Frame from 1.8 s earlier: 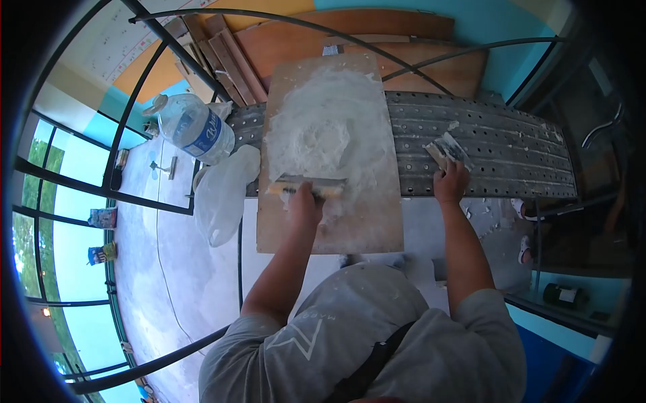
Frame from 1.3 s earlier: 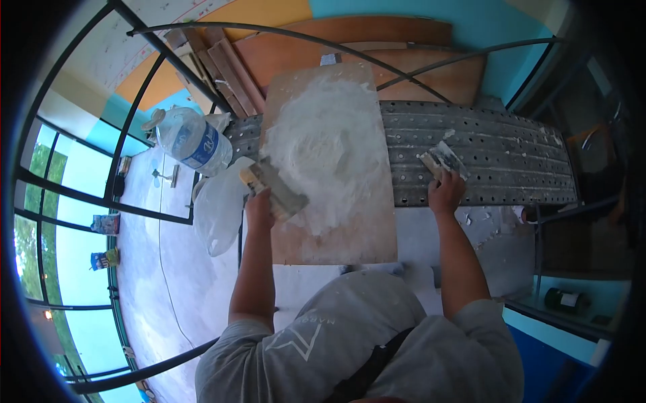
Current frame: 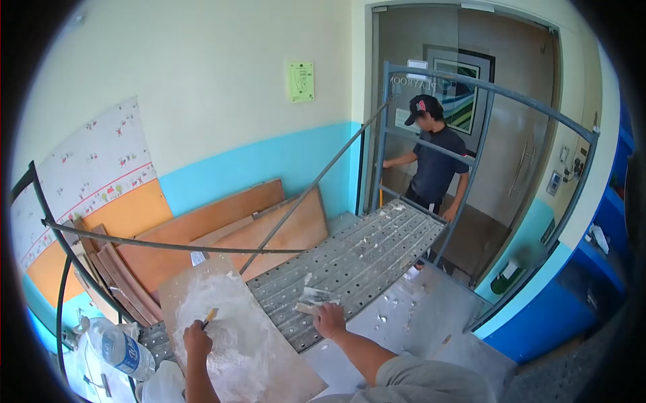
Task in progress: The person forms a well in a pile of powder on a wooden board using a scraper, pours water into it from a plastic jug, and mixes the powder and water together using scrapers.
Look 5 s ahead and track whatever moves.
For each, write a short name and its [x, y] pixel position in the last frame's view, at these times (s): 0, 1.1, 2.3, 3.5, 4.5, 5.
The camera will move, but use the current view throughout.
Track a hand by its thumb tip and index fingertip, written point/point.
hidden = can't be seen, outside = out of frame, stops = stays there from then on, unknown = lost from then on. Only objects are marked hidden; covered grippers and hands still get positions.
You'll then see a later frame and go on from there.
wide scraper with yellowish wooden handle: [205, 322] [206, 357] [200, 356] outside [193, 375] [188, 319]
smaller plaster-stained scraper: [317, 300] [232, 344] [255, 360] outside [310, 372] [318, 340]
left hand: [203, 335]/[201, 329] [210, 369]/[205, 363] [200, 369]/[187, 356] outside/[213, 400] [196, 384]/[182, 376] [184, 325]/[185, 318]
right hand: [317, 317]/[317, 309] [234, 339]/[233, 340] [254, 358]/[262, 356] outside/[364, 401] [315, 368]/[314, 368] [326, 332]/[325, 335]

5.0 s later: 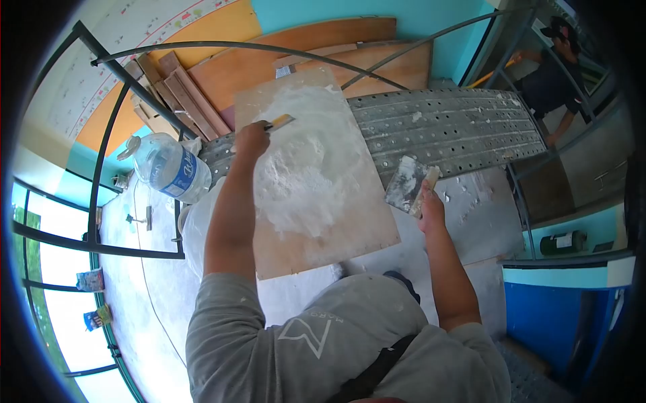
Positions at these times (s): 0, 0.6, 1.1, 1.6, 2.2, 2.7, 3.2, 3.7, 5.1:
wide scraper with yellowish wooden handle: [271, 126] [297, 140] [330, 160] [321, 153] [313, 152] [300, 177] [260, 206] [258, 143] [251, 197]
smaller plaster-stained scraper: [412, 186] [411, 159] stops
left hand: [264, 133]/[267, 126] [290, 141]/[295, 137] [336, 151]/[319, 150] [317, 142]/[306, 145] [309, 144]/[298, 146] [298, 169]/[288, 158] [251, 199]/[248, 202] [257, 156]/[255, 144] [245, 191]/[243, 195]
right hand: [426, 181]/[419, 184] [423, 149]/[417, 157] stops

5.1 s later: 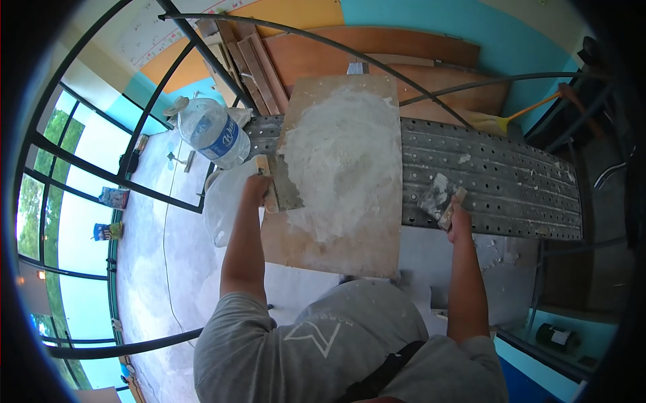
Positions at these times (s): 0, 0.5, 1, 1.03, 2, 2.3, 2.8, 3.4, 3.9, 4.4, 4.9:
wide scraper with yellowish wooden handle: [278, 183] [311, 157] [297, 193] [302, 191] [323, 194] [322, 148] [303, 162] [307, 175] [296, 193] [329, 178] [313, 178]
smaller plaster-stained scraper: [442, 200] [443, 201] [442, 201] [442, 201] [442, 202] [441, 202] [387, 189] [342, 177] [351, 158] [351, 191] [344, 200]
left hand: [272, 176]/[271, 178] [312, 161]/[303, 152] [291, 187]/[288, 190] [294, 185]/[290, 187] [321, 192]/[314, 188] [319, 159]/[315, 150] [301, 171]/[290, 158] [302, 191]/[298, 180] [293, 202]/[291, 189] [319, 185]/[324, 175] [307, 163]/[314, 166]
right hand: [454, 196]/[448, 202] [454, 196]/[449, 203] [453, 197]/[450, 202] [454, 196]/[449, 202] [454, 196]/[448, 201] [454, 195]/[446, 199] [395, 183]/[393, 186] [347, 170]/[345, 169] [361, 155]/[359, 156] [353, 183]/[358, 187] [354, 191]/[344, 194]

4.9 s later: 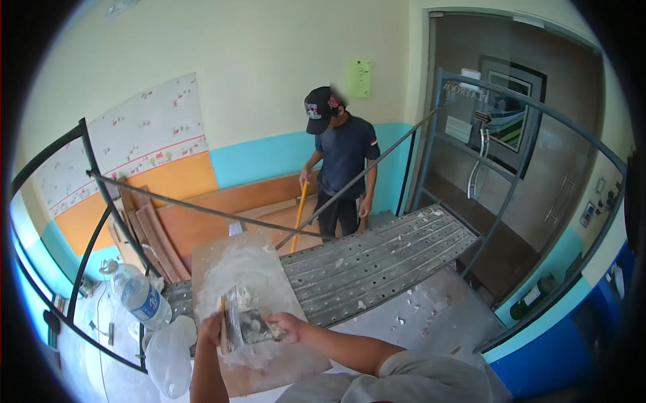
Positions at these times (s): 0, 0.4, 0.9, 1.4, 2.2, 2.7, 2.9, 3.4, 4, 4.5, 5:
wide scraper with yellowish wooden handle: [230, 320] [230, 339] [240, 333] [262, 332] [229, 340] [247, 299] [250, 289] [240, 309] [226, 312] [215, 318] [209, 314]
smaller plaster-stained scraper: [258, 325] [254, 321] [276, 299] [278, 301] [289, 331] [297, 353] [302, 354] [304, 355] [295, 361] stops
left hand: [222, 309]/[228, 311] [224, 331]/[227, 331] [239, 338]/[239, 327] [258, 340]/[258, 328] [215, 329]/[209, 329] [248, 308]/[242, 302] [253, 296]/[247, 293] [239, 297]/[233, 295] [225, 299]/[223, 296] [213, 306]/[209, 302] [226, 317]/[229, 315]
right hand: [263, 316]/[257, 321] [260, 310]/[254, 314] [277, 293]/[281, 293] [281, 293]/[287, 295] [290, 323]/[291, 325] [297, 348]/[302, 343] [303, 349]/[307, 343] [304, 352]/[311, 339] [292, 357]/[302, 346] [278, 353]/[286, 340] [237, 323]/[228, 299]

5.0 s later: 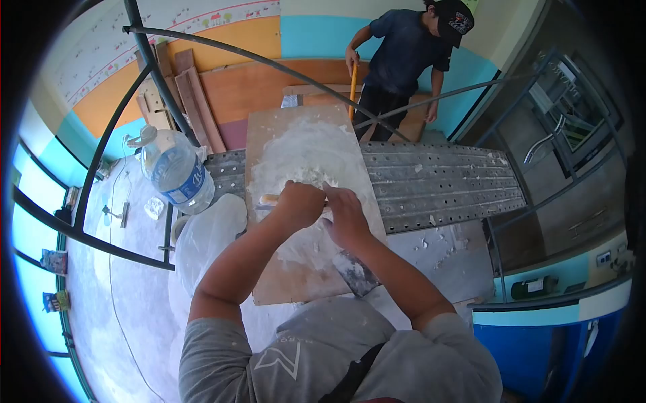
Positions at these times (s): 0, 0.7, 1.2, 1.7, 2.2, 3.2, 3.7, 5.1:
wide scraper with yellowish wooden handle: [288, 200] [319, 175] [328, 166] [344, 173] [355, 181] [354, 184] [353, 184] [364, 188]
clear plastic water jug with blue label: [177, 172] [178, 173] [198, 163] [217, 163] [232, 167] [235, 165] [235, 165] [227, 163]
left hand: [312, 206]/[313, 204] [164, 152]/[142, 150] [211, 140]/[195, 126] [277, 171]/[272, 146] [295, 183]/[294, 164] [297, 178]/[299, 165] [297, 175]/[299, 166] [290, 172]/[291, 157]
right hand: [325, 217]/[327, 184] [338, 189]/[347, 181] [342, 185]/[354, 177] [351, 189]/[362, 186] [361, 195]/[371, 193] [360, 196]/[370, 195] [359, 197]/[369, 196] [368, 201]/[378, 200]

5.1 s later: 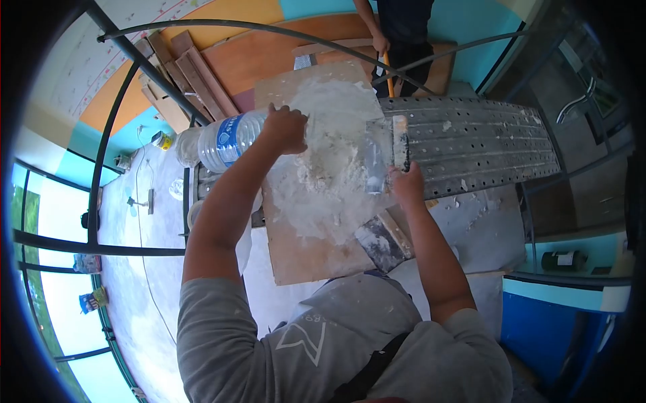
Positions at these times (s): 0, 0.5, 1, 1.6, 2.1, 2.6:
wide scraper with yellowish wooden handle: [387, 153] [384, 161] [351, 148] [287, 217] [312, 209] [343, 198]
clear plastic water jug with blue label: [233, 141] [185, 159] [180, 163] stops
left hand: [299, 143]/[299, 126] [165, 129]/[154, 127] [241, 169]/[235, 164] [291, 219]/[289, 215] [323, 209]/[321, 208] [347, 192]/[350, 193]
right hand: [391, 167]/[403, 166] [389, 172]/[400, 171] [358, 174]/[369, 167] [419, 165]/[426, 162] [435, 165]/[441, 171] [437, 163]/[443, 170]

